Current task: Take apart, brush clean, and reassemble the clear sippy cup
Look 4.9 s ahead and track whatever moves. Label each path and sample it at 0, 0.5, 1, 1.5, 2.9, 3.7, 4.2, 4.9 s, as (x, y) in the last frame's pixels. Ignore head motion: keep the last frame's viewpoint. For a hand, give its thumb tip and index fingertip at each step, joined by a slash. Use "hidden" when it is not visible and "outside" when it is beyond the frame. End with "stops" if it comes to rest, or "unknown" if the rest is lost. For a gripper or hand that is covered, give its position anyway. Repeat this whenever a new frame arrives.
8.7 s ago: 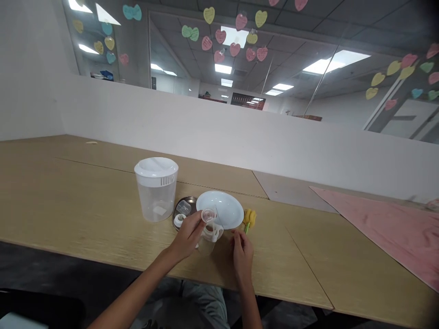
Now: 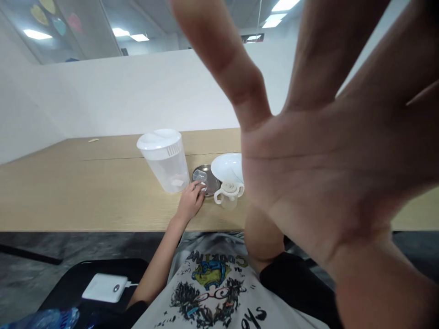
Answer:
white collar lid with spout: hidden (203, 188) (205, 182) (205, 189) (206, 189) (206, 188) (242, 216) (245, 217)

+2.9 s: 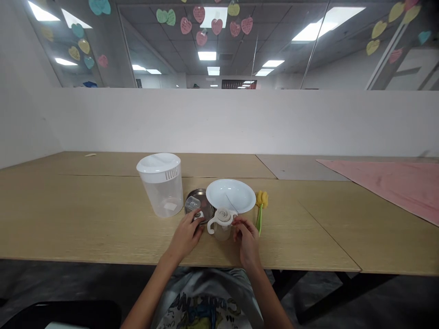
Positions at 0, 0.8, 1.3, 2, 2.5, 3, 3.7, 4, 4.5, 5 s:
white collar lid with spout: (199, 216) (199, 215) (235, 250) (239, 251) (252, 249) (257, 255) (260, 259) (257, 254) (271, 257) (259, 217)
left hand: (201, 226)/(206, 220) (195, 218)/(202, 215) (224, 253)/(231, 248) (231, 260)/(235, 259) (242, 261)/(246, 257) (246, 264)/(247, 263) (246, 268)/(242, 271) (243, 265)/(240, 269) (251, 272)/(246, 279) (223, 231)/(220, 217)
right hand: (237, 223)/(235, 221) (237, 223)/(235, 221) (229, 245)/(226, 231) (229, 243)/(225, 242) (243, 240)/(241, 236) (248, 245)/(247, 239) (251, 251)/(249, 246) (250, 247)/(246, 241) (263, 252)/(257, 249) (252, 215)/(254, 209)

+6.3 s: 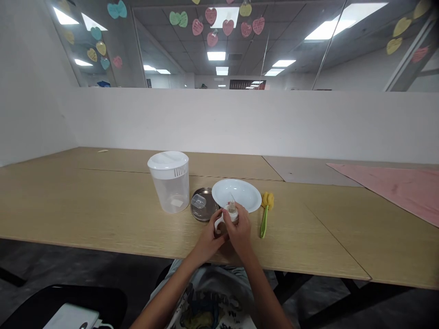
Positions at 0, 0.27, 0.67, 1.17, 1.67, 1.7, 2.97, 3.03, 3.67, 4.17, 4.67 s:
white collar lid with spout: (232, 213) (232, 213) (231, 215) (231, 215) (231, 215) (231, 215) (232, 216) (232, 216) (236, 222) stops
left hand: (228, 234)/(224, 211) (230, 236)/(228, 214) (232, 235)/(229, 215) (233, 236)/(230, 214) (233, 236)/(230, 216) (233, 236)/(230, 216) (234, 238)/(230, 215) (233, 238)/(230, 216) (234, 244)/(232, 220) stops
right hand: (226, 211)/(229, 205) (226, 213)/(230, 205) (228, 221)/(234, 206) (235, 223)/(237, 214) (234, 229)/(230, 226) (235, 229)/(231, 225) (240, 228)/(235, 223) (242, 227)/(239, 220) (241, 224)/(245, 210) (233, 223)/(240, 216) (231, 223)/(243, 216)

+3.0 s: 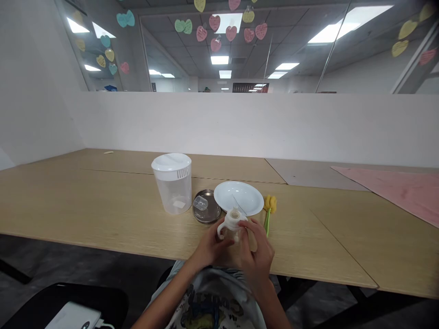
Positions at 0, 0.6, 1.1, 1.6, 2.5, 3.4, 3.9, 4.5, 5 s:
clear sippy cup with white handles: (230, 232) (232, 235) (231, 235) (231, 236) (230, 235) (230, 234) (230, 234) (235, 235) (239, 234)
white collar lid with spout: (233, 218) (238, 224) (239, 224) (239, 225) (236, 221) (235, 222) (235, 222) (237, 222) (240, 225)
clear dome cap: (201, 203) (201, 203) (201, 203) (201, 203) (201, 203) (203, 201) (208, 200) (226, 212) (234, 214)
left hand: (235, 241)/(232, 218) (235, 247)/(233, 222) (234, 247)/(234, 222) (237, 246)/(236, 222) (220, 221)/(225, 213) (212, 200)/(214, 198) (213, 199)/(215, 196) (234, 208)/(238, 208) (242, 221)/(239, 206)
right hand: (244, 230)/(241, 223) (243, 227)/(246, 213) (234, 226)/(241, 218) (233, 225)/(245, 219) (230, 226)/(241, 214) stops

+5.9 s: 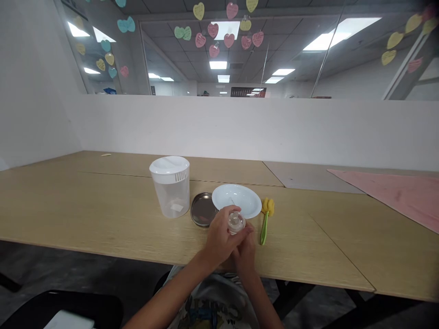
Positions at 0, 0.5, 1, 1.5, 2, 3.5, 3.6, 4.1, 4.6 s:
left hand: (247, 228)/(240, 211) (247, 225)/(240, 210) (248, 222)/(244, 214) (240, 211)/(240, 208) (249, 226)/(242, 213) (241, 220)/(236, 222) (240, 219)/(236, 221) (235, 218)/(235, 221) (233, 218)/(234, 218)

